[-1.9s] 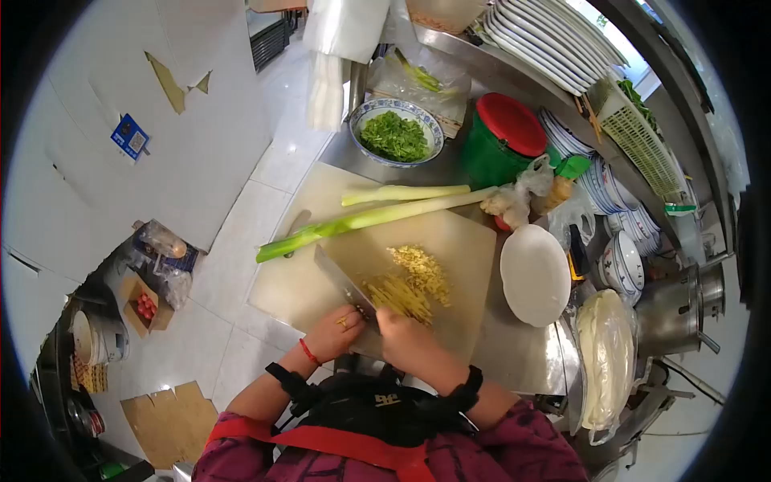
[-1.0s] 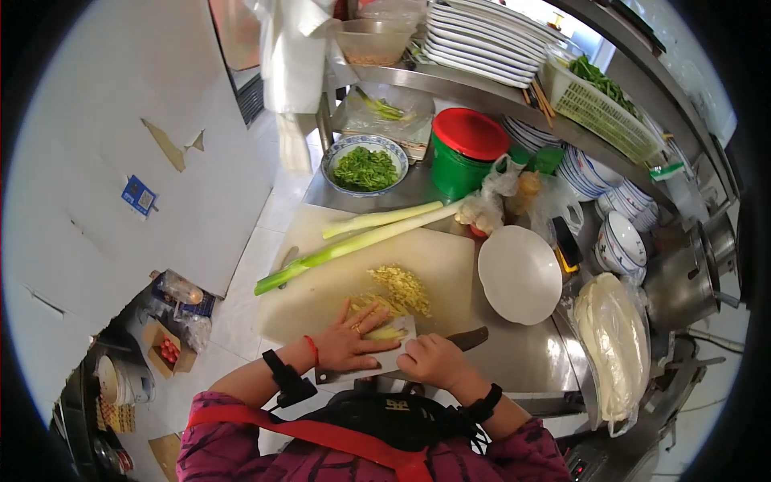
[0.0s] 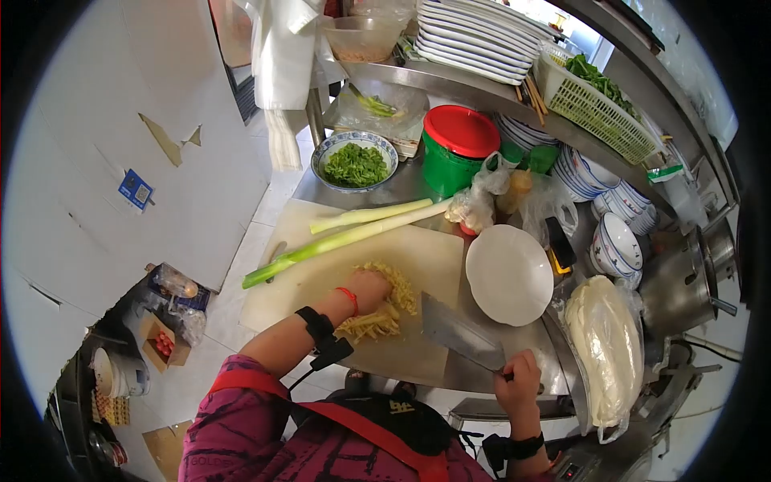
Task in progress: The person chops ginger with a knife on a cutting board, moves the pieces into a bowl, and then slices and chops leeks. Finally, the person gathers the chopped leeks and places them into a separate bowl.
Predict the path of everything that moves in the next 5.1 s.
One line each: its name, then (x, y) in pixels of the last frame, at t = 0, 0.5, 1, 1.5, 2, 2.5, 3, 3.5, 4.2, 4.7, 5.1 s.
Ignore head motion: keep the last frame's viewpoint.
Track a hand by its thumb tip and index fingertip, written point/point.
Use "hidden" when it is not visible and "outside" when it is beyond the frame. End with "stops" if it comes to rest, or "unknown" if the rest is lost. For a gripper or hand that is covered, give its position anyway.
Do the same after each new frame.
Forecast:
steel cleaver: (463, 334) (481, 308) (477, 284) (342, 320) (329, 320) (319, 314) (320, 318) (317, 319) (327, 319) (356, 285) (379, 330)
pile of cut ginger: (376, 317) (376, 317) (376, 317) (376, 317) (376, 317) (376, 317) (376, 317) (376, 317) (376, 317) (376, 317) (374, 287)
left hand: (378, 299)/(383, 296) (391, 314)/(389, 308) (385, 280)/(391, 271) (275, 328)/(279, 321) (336, 354)/(339, 343) (338, 350)/(340, 344) (333, 353)/(336, 345) (332, 357)/(338, 347) (335, 353)/(340, 343) (341, 343)/(349, 329) (344, 331)/(362, 307)
right hand: (498, 374)/(504, 373) (510, 360)/(517, 359) (498, 337)/(504, 332) (379, 343)/(382, 336) (372, 349)/(374, 344) (366, 345)/(362, 339) (367, 344)/(365, 338) (363, 344)/(362, 338) (373, 347)/(370, 339) (399, 325)/(398, 315) (403, 345)/(407, 345)

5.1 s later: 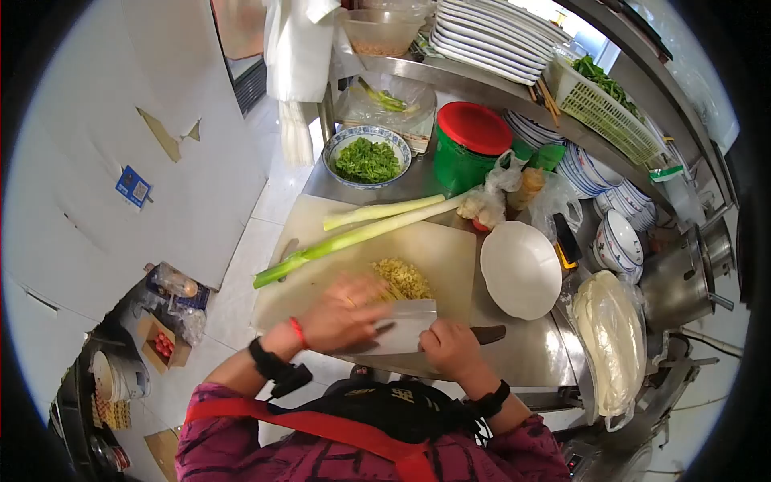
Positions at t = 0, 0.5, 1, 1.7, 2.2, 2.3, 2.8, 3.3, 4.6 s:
steel cleaver: (404, 328) (468, 353) (491, 340) (419, 309) (443, 304) (439, 307) (444, 294) (412, 301) (392, 292)
pile of cut ginger: (395, 284) (406, 293) (391, 305) (378, 292) (359, 303) (358, 299) (351, 298) (372, 303) (370, 288)
left hand: (369, 331)/(388, 306) (412, 322)/(424, 304) (380, 341)/(401, 316) (381, 309)/(365, 290) (402, 324)/(405, 313) (384, 320)/(387, 308) (394, 285)/(391, 280) (378, 330)/(367, 292) (373, 315)/(371, 299)
right hand: (428, 343)/(433, 343) (506, 382)/(513, 381) (515, 381)/(526, 380) (451, 346)/(452, 338) (471, 342)/(475, 335) (468, 343)/(472, 337) (472, 336)/(476, 330) (442, 336)/(446, 332) (421, 330)/(426, 323)

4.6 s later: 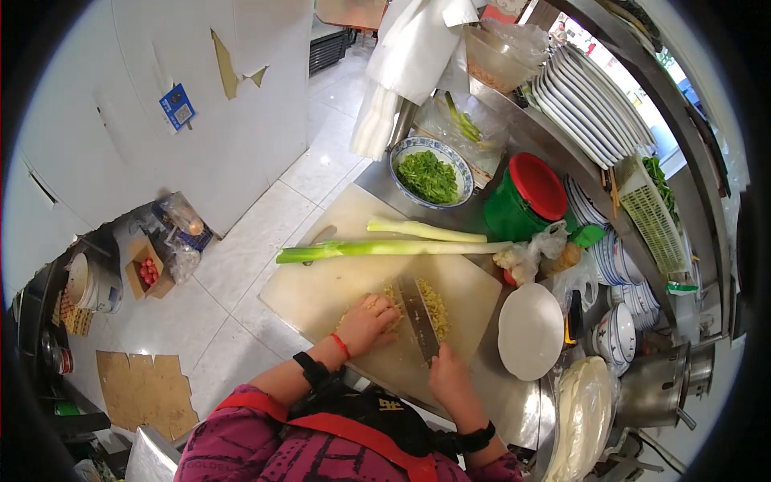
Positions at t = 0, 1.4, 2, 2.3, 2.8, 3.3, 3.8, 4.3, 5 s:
steel cleaver: (417, 316) (403, 291) (398, 291) (394, 289) (391, 288) (389, 287) (390, 287) (395, 296) (377, 298)
pile of cut ginger: (395, 304) (409, 300) (413, 294) (412, 296) (413, 297) (416, 298) (419, 301) (389, 314) (398, 307)
right hand: (432, 361)/(438, 356) (429, 335)/(434, 329) (433, 330)/(437, 325) (430, 333)/(433, 327) (426, 329)/(428, 323) (422, 330)/(425, 324) (416, 334)/(421, 326) (429, 331)/(433, 320) (429, 327)/(425, 321)

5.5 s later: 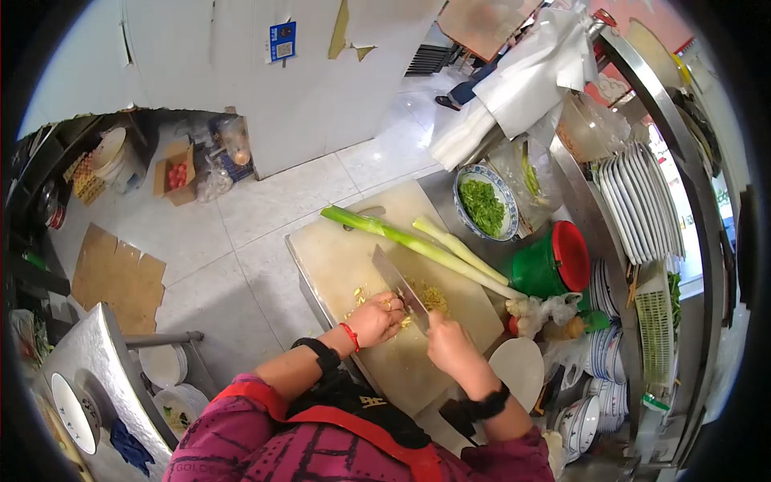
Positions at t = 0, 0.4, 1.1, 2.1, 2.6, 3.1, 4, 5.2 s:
steel cleaver: (400, 287) (403, 292) (404, 284) (402, 298) (405, 299) (409, 295) (390, 295) (434, 301)
pile of cut ginger: (414, 302) (422, 304) (425, 306) (420, 309) (424, 309) (398, 310) (414, 309) (403, 308)
left hand: (398, 325)/(398, 322) (398, 324)/(397, 322) (396, 325)/(398, 319) (390, 325)/(392, 322) (391, 324)/(392, 321) (384, 335)/(389, 318) (383, 329)/(383, 324) (393, 327)/(392, 312)
right hand: (430, 331)/(434, 325) (430, 338)/(436, 332) (419, 331)/(428, 324) (426, 348)/(428, 343) (422, 350)/(430, 345) (422, 346)/(430, 340) (417, 345)/(418, 339) (438, 351)/(449, 350)

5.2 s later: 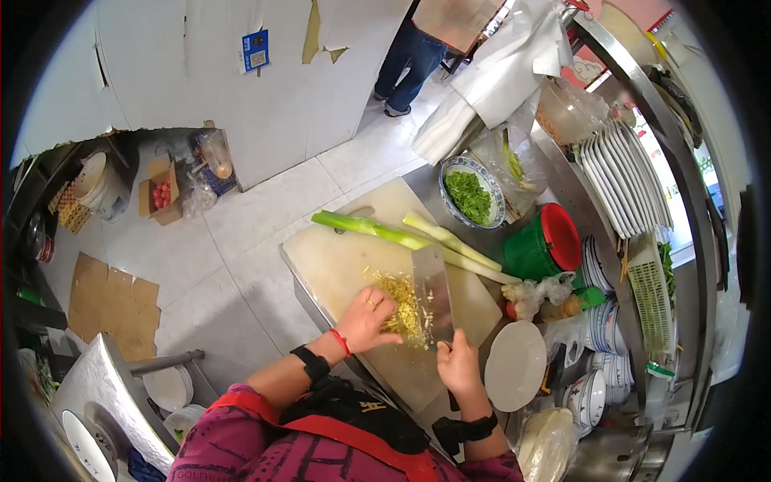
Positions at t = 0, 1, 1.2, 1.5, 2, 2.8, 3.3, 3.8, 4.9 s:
steel cleaver: (432, 294) (394, 302) (389, 294) (390, 293) (424, 287) (452, 316) (454, 322) (453, 327) (426, 313)
left hand: (395, 324)/(393, 309) (384, 324)/(384, 320) (383, 324)/(384, 320) (385, 322)/(383, 320) (388, 321)/(386, 311) (356, 309)/(366, 303) (377, 298)/(385, 287) (398, 337)/(384, 294) (388, 331)/(388, 299)
right hand: (442, 342)/(452, 340) (421, 350)/(424, 343) (423, 344)/(424, 336) (420, 344)/(420, 335) (432, 337)/(444, 336) (453, 362)/(462, 362) (456, 369)/(463, 366) (454, 373)/(463, 368) (435, 363)/(441, 356)

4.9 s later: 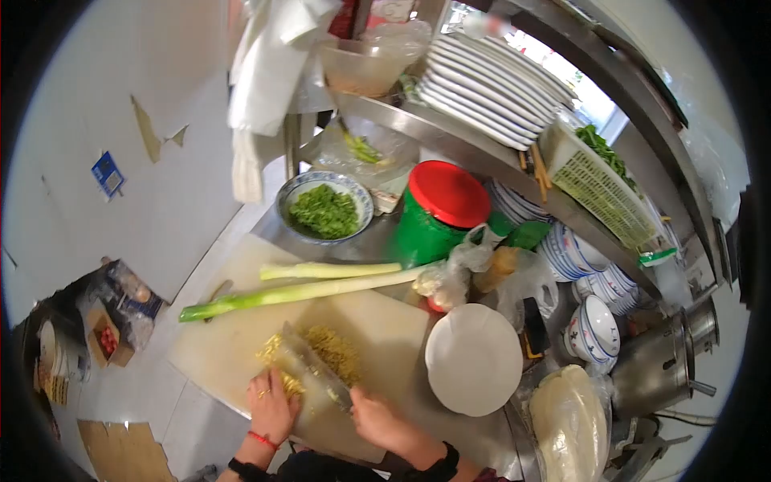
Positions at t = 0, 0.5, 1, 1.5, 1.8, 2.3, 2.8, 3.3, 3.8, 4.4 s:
steel cleaver: (316, 366) (312, 367) (289, 368) (286, 370) (288, 361) (283, 368) (281, 367) (277, 366) (278, 355) (277, 369)
pile of cut ginger: (308, 359) (292, 364) (302, 361) (302, 361) (300, 360) (301, 362) (303, 360) (289, 367) (296, 361) (299, 363)
left hand: (294, 398)/(274, 367) (291, 397)/(279, 377) (289, 388)/(284, 388) (289, 388)/(285, 387) (288, 387)/(284, 387) (289, 392)/(284, 391) (289, 391)/(285, 389) (281, 402)/(272, 396) (286, 395)/(281, 394) (286, 397)/(281, 395)
right hand: (355, 413)/(357, 403) (349, 411)/(352, 394) (335, 413)/(340, 404) (340, 414)/(338, 406) (331, 404)/(334, 394) (327, 412)/(332, 401) (328, 410)/(328, 397) (321, 411)/(324, 398) (313, 398)/(317, 387) (324, 410)/(326, 399)

